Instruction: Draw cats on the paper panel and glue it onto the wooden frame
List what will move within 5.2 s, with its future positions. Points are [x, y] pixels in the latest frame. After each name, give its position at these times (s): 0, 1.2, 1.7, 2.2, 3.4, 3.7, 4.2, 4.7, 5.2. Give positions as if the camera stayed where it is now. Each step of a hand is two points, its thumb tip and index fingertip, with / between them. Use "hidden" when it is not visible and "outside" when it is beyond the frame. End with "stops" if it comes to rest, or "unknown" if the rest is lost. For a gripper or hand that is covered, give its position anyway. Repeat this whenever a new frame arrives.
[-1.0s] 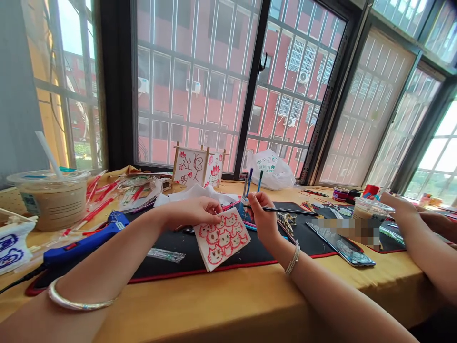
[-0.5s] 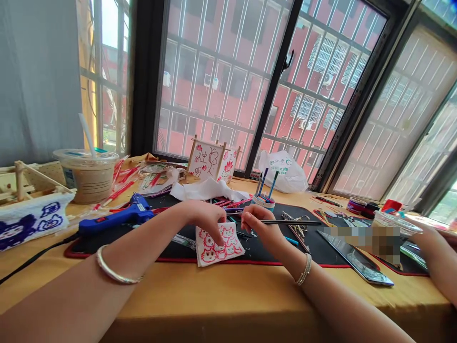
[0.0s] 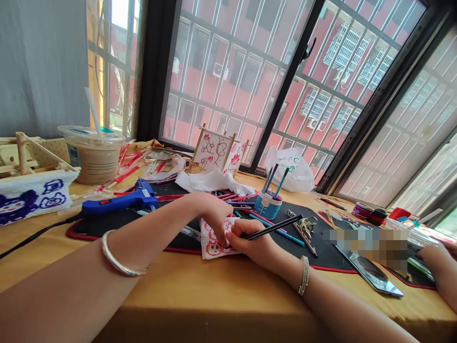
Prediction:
thin black pen: [268, 230] [270, 234] [267, 233] [267, 232] [266, 228] [266, 228] [265, 226] [289, 214] [268, 219]
right hand: [226, 236]/[242, 244] [228, 241]/[243, 248] [228, 241]/[244, 247] [228, 241]/[244, 246] [231, 236]/[245, 243] [229, 239]/[244, 246] [230, 234]/[245, 242] [250, 206]/[255, 219] [239, 231]/[249, 237]

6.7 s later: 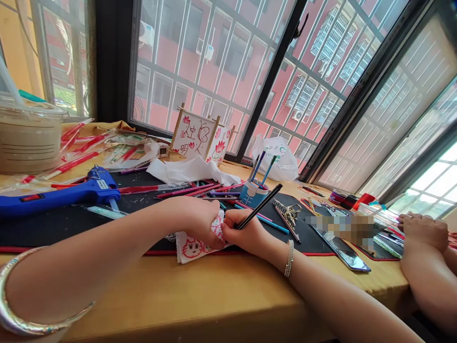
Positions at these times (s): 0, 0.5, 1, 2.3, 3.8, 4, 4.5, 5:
white paper panel with red cat drawings: [202, 238] [202, 238] [202, 239] [203, 239] [202, 238] [203, 234] [209, 215] [215, 193]
thin black pen: [254, 212] [254, 209] [253, 208] [258, 202] [252, 203] [277, 197] [259, 208] [255, 189]
left hand: [225, 251]/[216, 218] [224, 250]/[216, 219] [225, 249]/[215, 220] [225, 248]/[215, 220] [224, 244]/[213, 221] [213, 219]/[208, 219] [224, 199]/[218, 200] [212, 179]/[200, 181]
right hand: [222, 229]/[234, 234] [223, 229]/[234, 234] [223, 228]/[234, 233] [227, 221]/[237, 227] [224, 225]/[234, 230] [238, 194]/[244, 206] [229, 193]/[227, 197] [232, 179]/[231, 187]

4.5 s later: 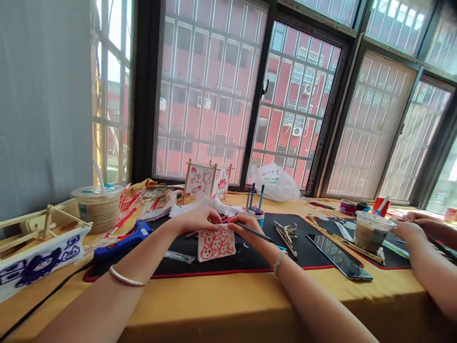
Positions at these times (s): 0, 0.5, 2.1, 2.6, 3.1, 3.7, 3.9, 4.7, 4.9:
white paper panel with red cat drawings: [216, 243] [219, 225] [228, 258] hidden hidden hidden hidden [230, 257] [230, 257]
thin black pen: [253, 232] [250, 216] [240, 224] [239, 230] [240, 227] [239, 226] stops
left hand: [224, 229]/[222, 230] [215, 216]/[208, 217] [222, 258]/[213, 248] unknown
right hand: [229, 223]/[228, 227] [230, 212]/[232, 218] [221, 238]/[229, 241] [222, 244]/[227, 248] [223, 242]/[229, 245] [222, 242]/[228, 245] [222, 242]/[228, 245] [223, 238]/[232, 240] [224, 240]/[231, 241]

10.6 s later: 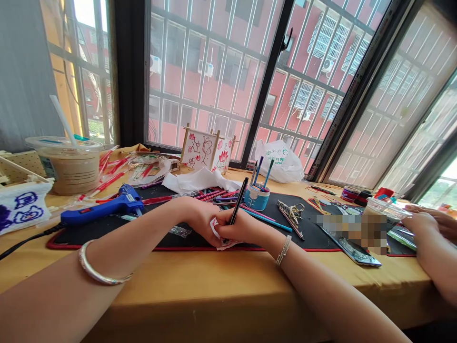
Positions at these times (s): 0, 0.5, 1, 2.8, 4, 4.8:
white paper panel with red cat drawings: [224, 236] [224, 236] hidden hidden [225, 235] [228, 206]
thin black pen: [238, 204] [240, 203] [241, 203] [240, 203] [239, 200] [268, 198]
right hand: [221, 231]/[226, 232] [220, 229]/[226, 230] [221, 228]/[224, 231] [222, 229]/[224, 233] [224, 229]/[227, 231] [240, 185]/[242, 192]

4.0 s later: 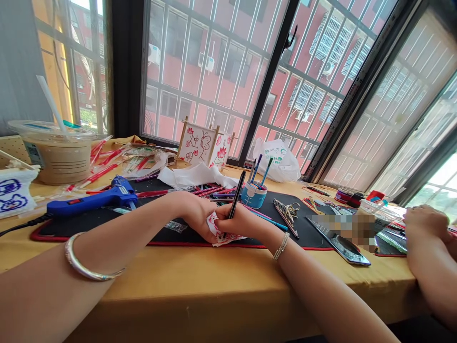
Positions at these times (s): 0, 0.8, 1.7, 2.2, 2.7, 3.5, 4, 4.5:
white paper panel with red cat drawings: [221, 232] [225, 203] [223, 204] [214, 233] stops
thin black pen: [236, 197] [266, 196] [267, 190] [245, 201] stops
left hand: [217, 244]/[219, 225] [220, 191]/[210, 192] [227, 185]/[217, 192] [216, 223]/[210, 219] [208, 223]/[200, 220] [209, 224]/[201, 221] [210, 222]/[200, 222] [213, 221]/[204, 220]
right hand: [221, 225]/[224, 228] [238, 182]/[239, 189] [236, 185]/[239, 192] [221, 201]/[229, 210] [212, 204]/[224, 210] [215, 206]/[224, 213] [216, 206]/[225, 212] [218, 205]/[228, 211]

